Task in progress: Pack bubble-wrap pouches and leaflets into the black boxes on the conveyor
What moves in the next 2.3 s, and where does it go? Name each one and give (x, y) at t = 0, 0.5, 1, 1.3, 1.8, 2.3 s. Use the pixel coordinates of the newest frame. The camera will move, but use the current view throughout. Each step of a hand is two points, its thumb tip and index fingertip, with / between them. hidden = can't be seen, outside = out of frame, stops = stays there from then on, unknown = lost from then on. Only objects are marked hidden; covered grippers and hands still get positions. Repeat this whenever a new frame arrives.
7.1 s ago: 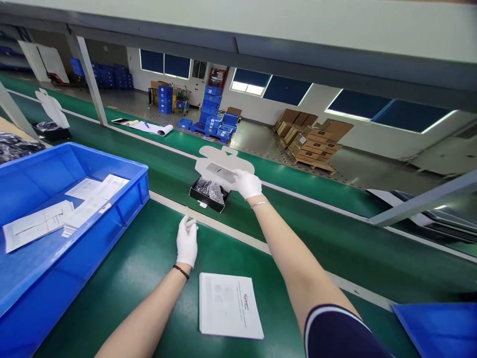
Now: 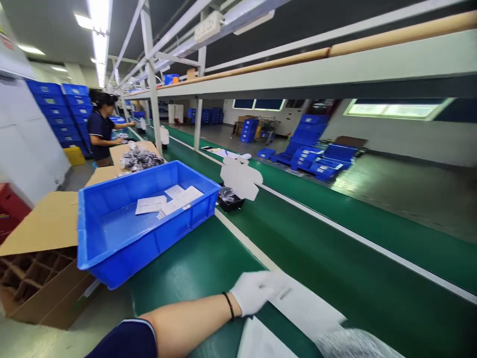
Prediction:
bubble-wrap pouch with black part: hidden (342, 308) (249, 209) (249, 209) (262, 221) (279, 232)
white printed leaflet: (304, 306) (241, 283) (237, 296) (242, 296) (251, 295) (278, 265)
left hand: (277, 293)/(281, 286) (253, 262)/(251, 271) (258, 272)/(255, 285) (259, 277)/(257, 287) (259, 275)/(257, 278) (257, 263)/(258, 257)

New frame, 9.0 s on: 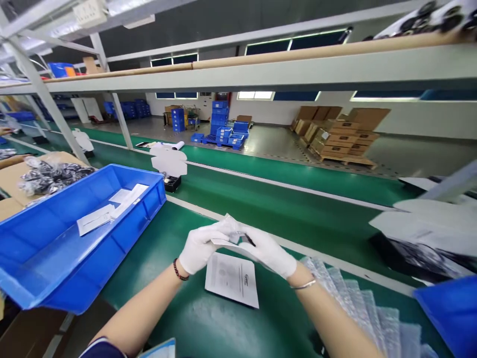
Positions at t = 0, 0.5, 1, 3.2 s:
bubble-wrap pouch with black part: (233, 231) (247, 218) (181, 199) (223, 197)
white printed leaflet: (231, 246) (210, 225) (195, 260) (223, 185)
left hand: (230, 241)/(235, 243) (202, 223)/(208, 218) (201, 244)/(203, 248) (199, 218)/(200, 216)
right hand: (235, 239)/(228, 232) (244, 220)/(240, 215) (181, 200)/(183, 196) (230, 182)/(229, 181)

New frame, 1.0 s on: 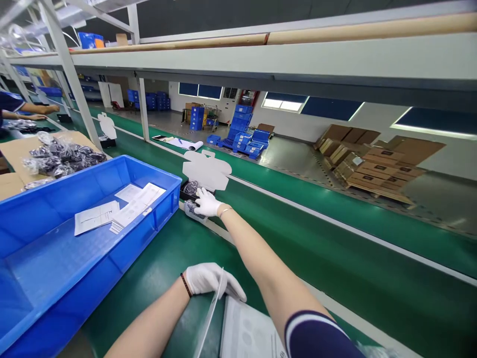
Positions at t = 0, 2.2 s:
bubble-wrap pouch with black part: (194, 208) (246, 218)
white printed leaflet: (211, 313) (249, 203)
left hand: (221, 290)/(222, 295) (218, 243)/(217, 239)
right hand: (196, 211)/(197, 206) (260, 202)/(257, 200)

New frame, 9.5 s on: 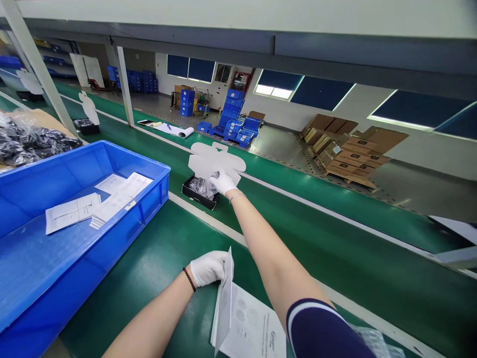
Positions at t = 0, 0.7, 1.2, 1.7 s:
bubble-wrap pouch with black part: (211, 185) (222, 198) (234, 203) (234, 203)
white printed leaflet: (224, 301) (229, 262) (229, 233) (243, 195)
left hand: (227, 280)/(226, 270) (219, 255)/(220, 248) (219, 237)/(216, 231) (218, 236)/(215, 229)
right hand: (211, 179)/(216, 174) (220, 197)/(228, 192) (237, 220)/(231, 216) (255, 195)/(253, 195)

